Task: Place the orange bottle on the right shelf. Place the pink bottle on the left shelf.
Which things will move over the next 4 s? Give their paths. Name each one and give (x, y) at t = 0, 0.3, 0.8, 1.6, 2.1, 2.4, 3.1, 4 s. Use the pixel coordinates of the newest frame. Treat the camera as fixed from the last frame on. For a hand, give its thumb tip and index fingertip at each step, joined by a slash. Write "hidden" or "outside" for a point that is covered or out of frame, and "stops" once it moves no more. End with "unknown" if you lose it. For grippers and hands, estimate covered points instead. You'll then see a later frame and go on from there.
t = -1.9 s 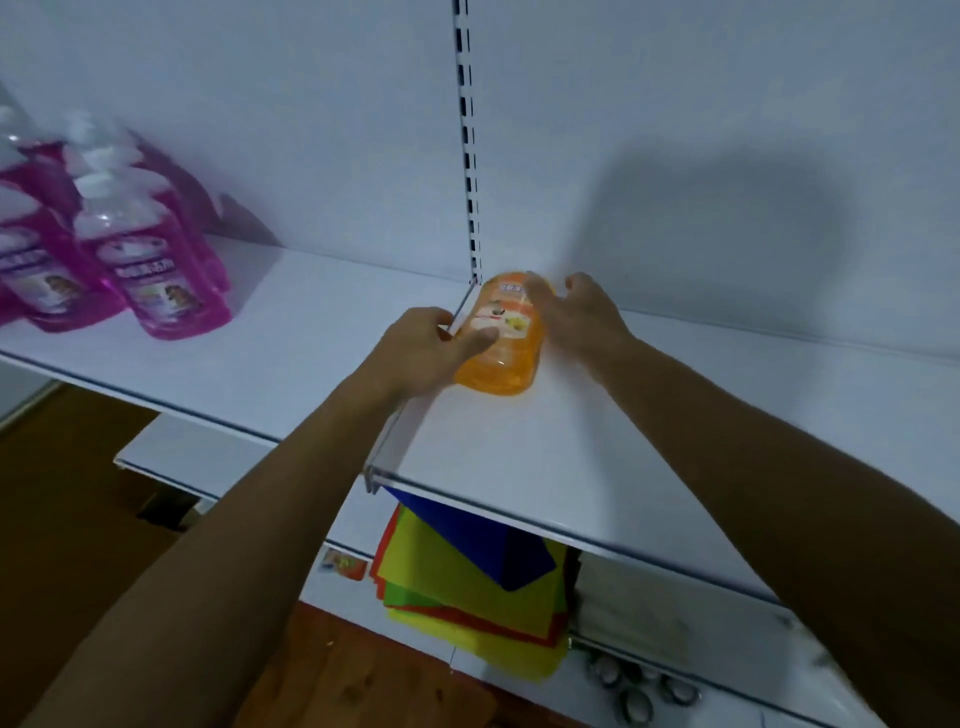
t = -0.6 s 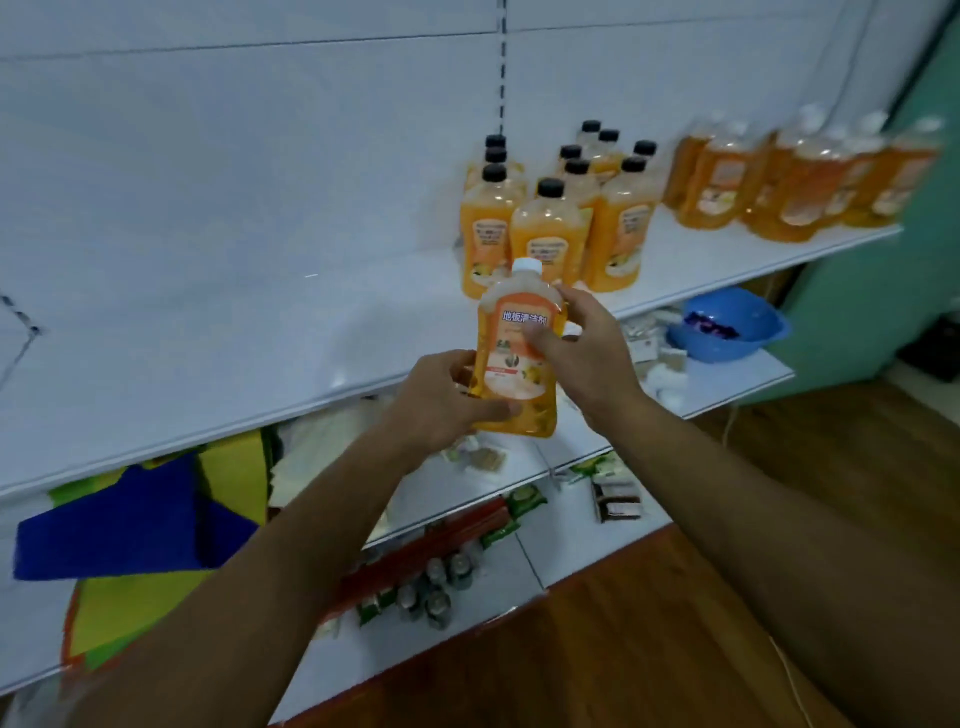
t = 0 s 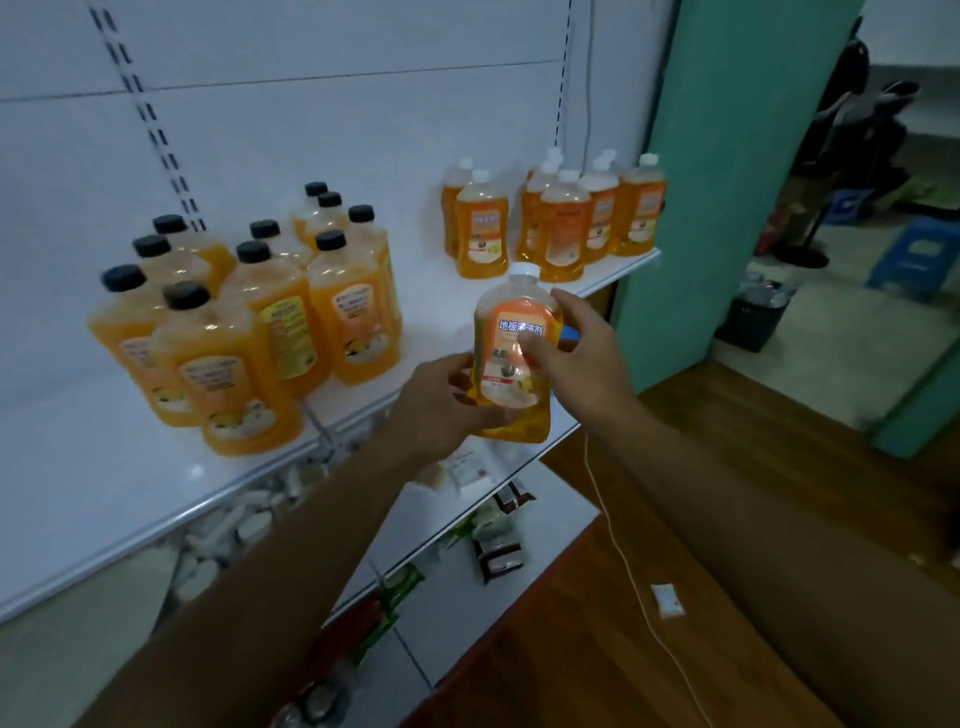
orange bottle with white cap: (514, 357) (540, 281) (512, 244) (506, 240) (514, 238) (514, 238) (514, 238) hidden
left hand: (516, 412)/(499, 365) (550, 325)/(527, 289) (524, 276)/(503, 251) (528, 277)/(497, 264) (526, 347)/(477, 323) (471, 463)/(387, 438) (263, 521)/(117, 487) outside
right hand: (523, 325)/(552, 282) (550, 254)/(570, 213) (526, 223)/(532, 187) (536, 241)/(541, 187) (530, 285)/(524, 240) (465, 380)/(450, 320) (274, 451)/(258, 364) outside

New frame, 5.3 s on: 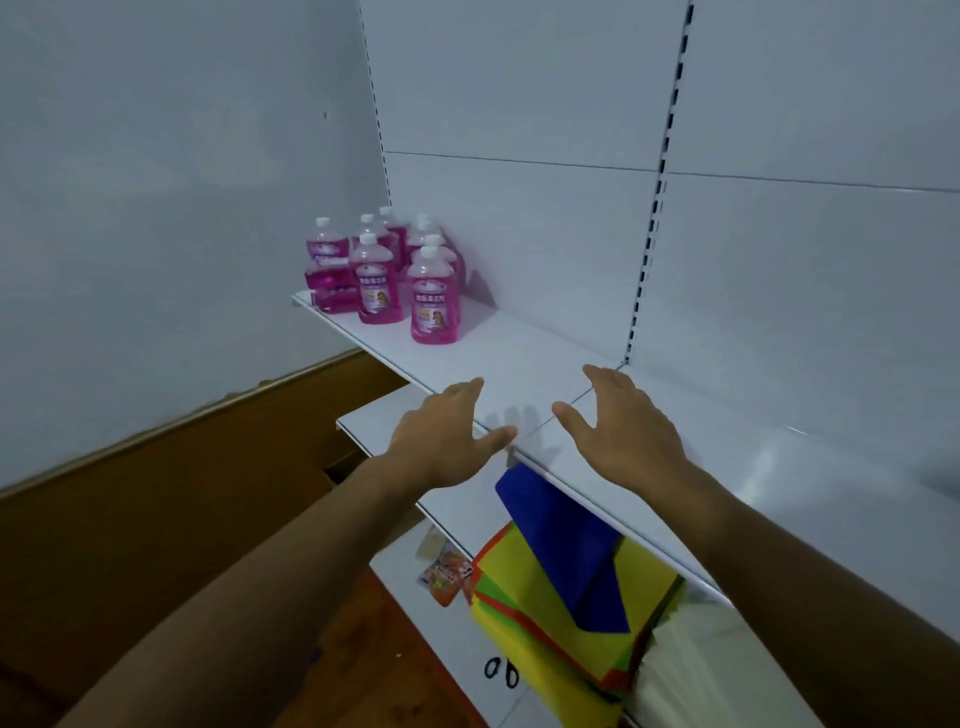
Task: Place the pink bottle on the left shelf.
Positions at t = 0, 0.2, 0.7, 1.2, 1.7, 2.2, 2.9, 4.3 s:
pink bottle with white cap: (434, 299) (434, 299) (434, 299) (488, 307) (580, 312) (578, 308) (582, 293) (582, 293)
pink bottle with white cap: (444, 258) (444, 258) (444, 258) (444, 258) (444, 258) (444, 258) (421, 273) (547, 308)
left hand: (517, 422)/(483, 371) (473, 390)/(440, 351) (420, 328)/(404, 304) (473, 333)/(477, 319) (556, 340)/(560, 330) (549, 346)/(552, 325) (431, 300)/(418, 271) (541, 343)/(549, 324)
right hand: (558, 396)/(587, 360) (516, 365)/(545, 333) (435, 297)/(464, 268) (474, 296)/(499, 271) (566, 303)/(595, 275) (571, 306)/(602, 272) (431, 271)/(457, 248) (552, 294)/(573, 276)

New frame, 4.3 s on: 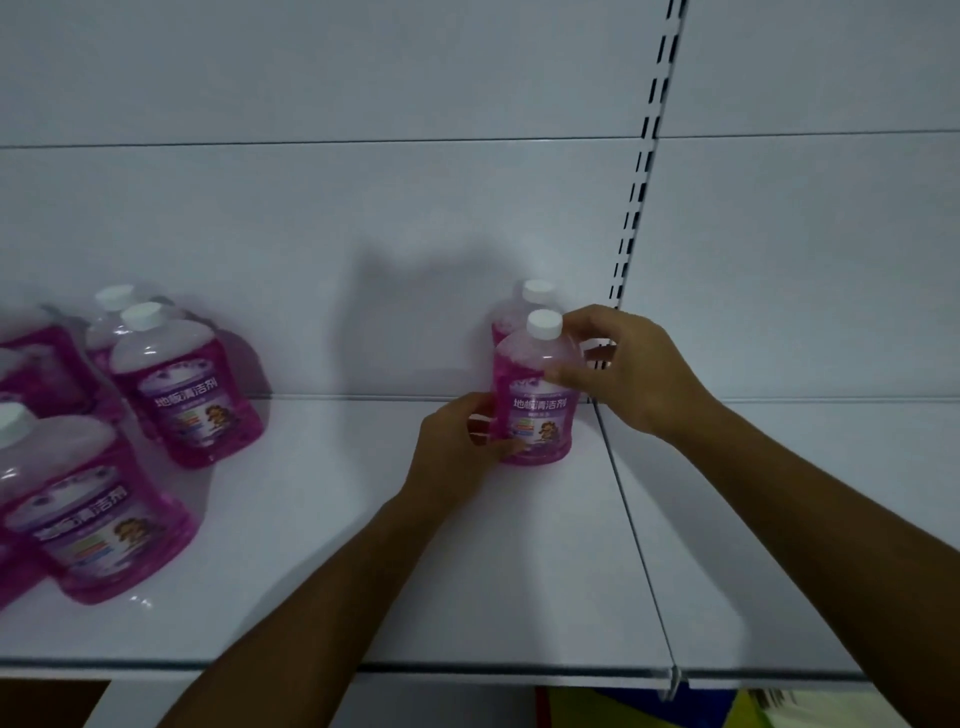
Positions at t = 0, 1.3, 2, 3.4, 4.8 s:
pink bottle with white cap: (535, 392) (502, 410) stops
pink bottle with white cap: (82, 507) (90, 491) (364, 375) (399, 319) (399, 319)
pink bottle with white cap: (183, 389) (183, 389) (183, 389) (176, 389) (441, 390)
left hand: (525, 440)/(508, 402) (133, 541)/(98, 503) (366, 419)/(361, 382) (218, 444)/(187, 406) (435, 425)/(423, 392)
right hand: (546, 369)/(552, 325) (84, 468)/(89, 392) (367, 341)/(386, 301) (168, 365)/(178, 294) (441, 354)/(431, 301)

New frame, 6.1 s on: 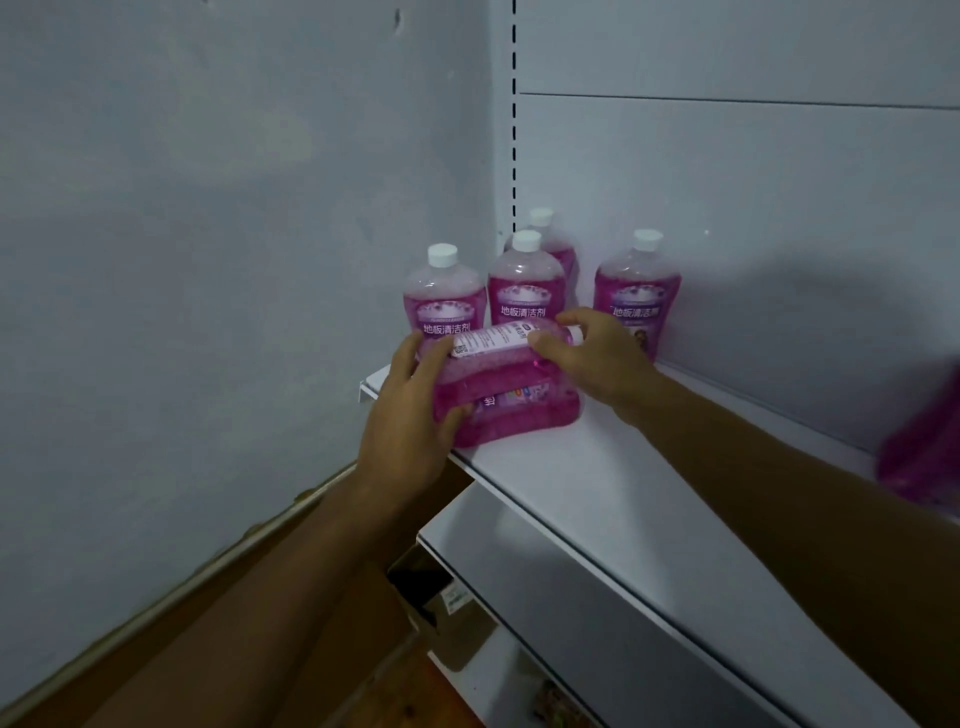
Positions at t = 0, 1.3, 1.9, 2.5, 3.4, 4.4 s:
pink bottle with white cap: (499, 360) (815, 373) (862, 371) (914, 319) stops
pink bottle with white cap: (636, 296) (636, 296) (636, 296) (632, 290) (799, 384) (858, 374)
left hand: (471, 404)/(451, 335) (792, 421)/(779, 384) (823, 422)/(810, 381) (646, 331)/(600, 282) (773, 419)/(764, 367) (566, 411)/(560, 391)
right hand: (531, 332)/(553, 318) (832, 354)/(863, 274) (888, 349)/(931, 281) (646, 280)/(675, 204) (803, 371)/(824, 304) (576, 382)/(594, 335)

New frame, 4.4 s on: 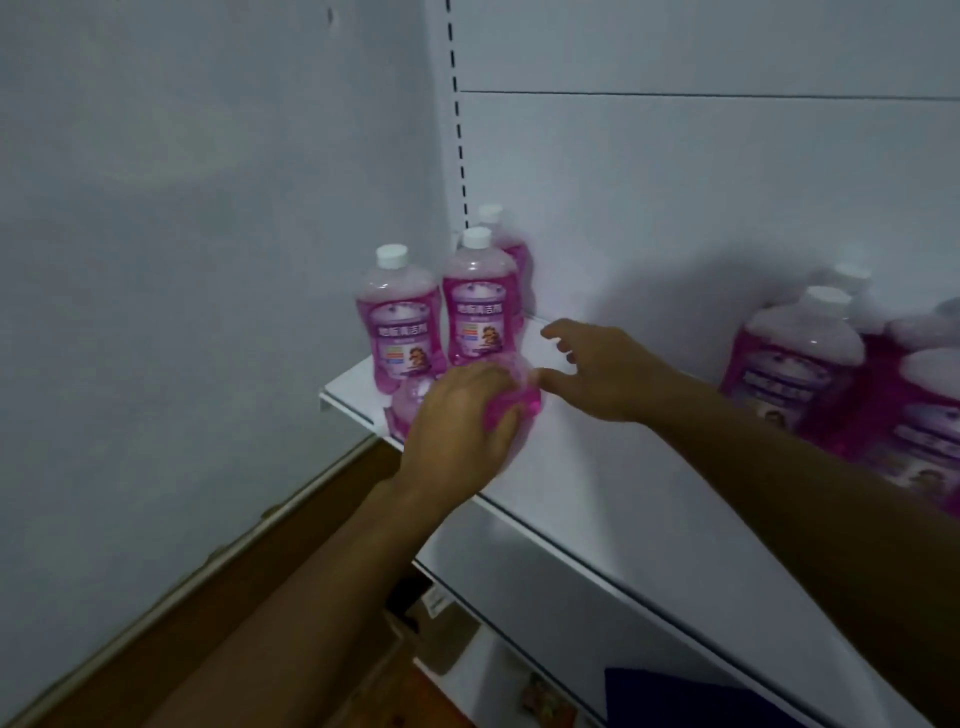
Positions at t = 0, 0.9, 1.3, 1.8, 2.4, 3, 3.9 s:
pink bottle with white cap: (468, 399) (497, 389) (616, 391) (757, 415) (767, 413) stops
pink bottle with white cap: (399, 320) (399, 320) (399, 320) (399, 320) (399, 320) (394, 323) (571, 344)
left hand: (519, 405)/(513, 386) (472, 376)/(421, 338) (618, 368)/(606, 283) (752, 394)/(765, 334) (683, 335)/(675, 289) (410, 292)/(351, 240) (576, 313)/(558, 278)
right hand: (527, 375)/(542, 328) (528, 427)/(548, 378) (599, 454)/(640, 430) (745, 471)/(777, 469) (658, 453)/(679, 456) (429, 388)/(450, 367) (559, 401)/(585, 381)

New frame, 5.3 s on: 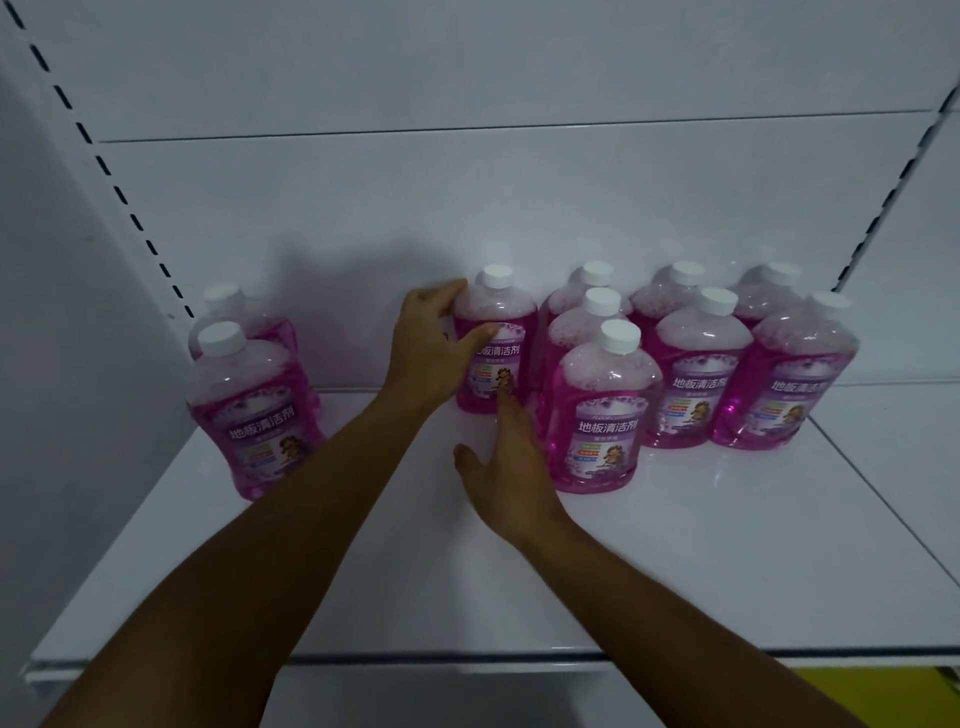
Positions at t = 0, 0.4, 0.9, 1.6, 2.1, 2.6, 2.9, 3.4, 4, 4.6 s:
pink bottle with white cap: (600, 410) (600, 410) (588, 418) (484, 377) (505, 373) stops
pink bottle with white cap: (494, 341) (493, 297) stops
pink bottle with white cap: (254, 411) (254, 411) (254, 411) (254, 411) (254, 411) (260, 413) (321, 386) (411, 344) (422, 341) (422, 341)
pink bottle with white cap: (247, 323) (247, 323) (247, 323) (247, 323) (247, 323) (247, 323) (247, 323) (247, 323) (247, 323) (267, 368)
left hand: (497, 325)/(462, 284) (556, 369)/(530, 327) (589, 410)/(569, 361) (467, 367)/(455, 318) (419, 366)/(396, 306) (246, 409)/(204, 361) (310, 381)/(289, 334) (404, 336)/(395, 295) (304, 354)/(288, 324) (247, 352)/(214, 320)
right hand: (454, 439)/(496, 376) (497, 487)/(497, 463) (590, 477)/(623, 452) (485, 461)/(506, 414) (416, 463)/(434, 421) (284, 449)/(311, 424) (331, 446)/(348, 419) (369, 449)/(403, 386) (338, 435)/(357, 387) (309, 427)/(304, 395)

